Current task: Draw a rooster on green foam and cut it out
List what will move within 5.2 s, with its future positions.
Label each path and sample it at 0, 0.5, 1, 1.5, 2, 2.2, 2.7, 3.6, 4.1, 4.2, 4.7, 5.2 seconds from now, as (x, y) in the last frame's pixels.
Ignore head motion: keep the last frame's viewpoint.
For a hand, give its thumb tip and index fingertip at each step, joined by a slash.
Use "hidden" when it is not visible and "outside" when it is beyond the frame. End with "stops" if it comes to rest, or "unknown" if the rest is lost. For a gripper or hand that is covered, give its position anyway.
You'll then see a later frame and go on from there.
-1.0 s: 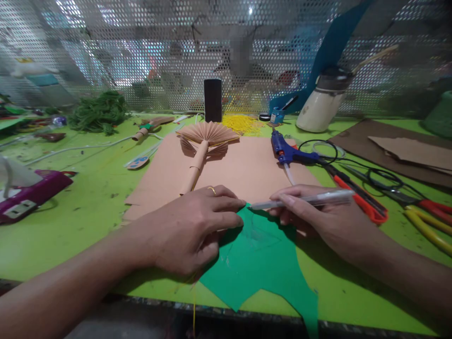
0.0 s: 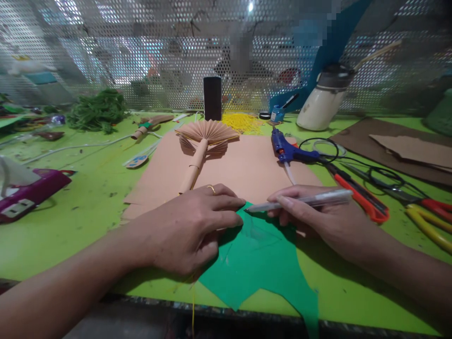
green foam sheet: (257, 258) (257, 257) (257, 258) (257, 257) (257, 257) (257, 257) (266, 256) (272, 263) (271, 262) (275, 265) (278, 259) (260, 224)
silver-white pen: (301, 202) (305, 197) (309, 198) (309, 198) (310, 199) (310, 203) (324, 190) (304, 202) (291, 211) (294, 212) (315, 201) (321, 176)
left hand: (218, 237)/(247, 239) (217, 237)/(246, 237) (214, 236)/(245, 234) (214, 236)/(244, 232) (215, 236)/(246, 231) (215, 235)/(245, 229) (229, 240)/(233, 238) (243, 289)/(235, 224) (254, 272)/(236, 230) (255, 272)/(237, 231) (234, 211)/(228, 210) (236, 199)/(236, 179)
right hand: (274, 199)/(269, 210) (275, 194)/(272, 208) (280, 193)/(277, 211) (279, 192)/(277, 210) (279, 195)/(279, 210) (280, 199)/(280, 214) (301, 180)/(297, 196) (282, 205)/(268, 197) (270, 226)/(262, 212) (270, 226)/(263, 212) (282, 209)/(274, 190) (288, 175)/(277, 163)

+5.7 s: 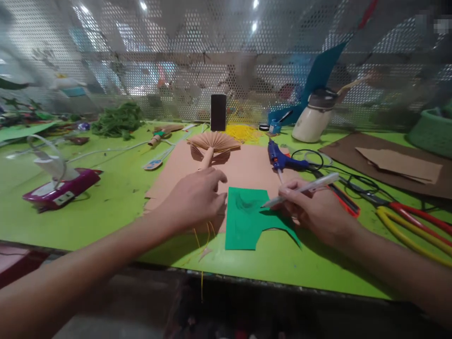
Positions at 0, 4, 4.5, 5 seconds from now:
silver-white pen: (300, 191) (291, 188) stops
left hand: (225, 195)/(226, 187) (228, 220)/(235, 231) (227, 218)/(239, 228) unknown
right hand: (275, 188)/(285, 200) (271, 181)/(273, 196) stops

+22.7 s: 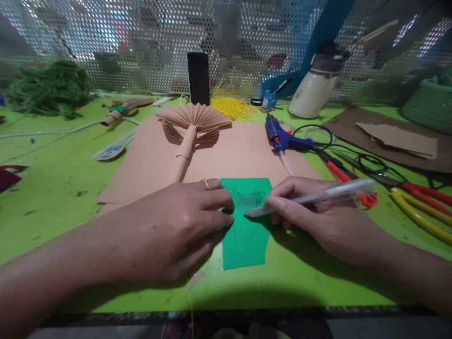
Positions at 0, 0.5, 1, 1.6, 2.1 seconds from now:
right hand: (266, 198)/(273, 215) (267, 193)/(270, 208) (265, 192)/(272, 212) (271, 189)/(279, 210) (269, 192)/(276, 214)

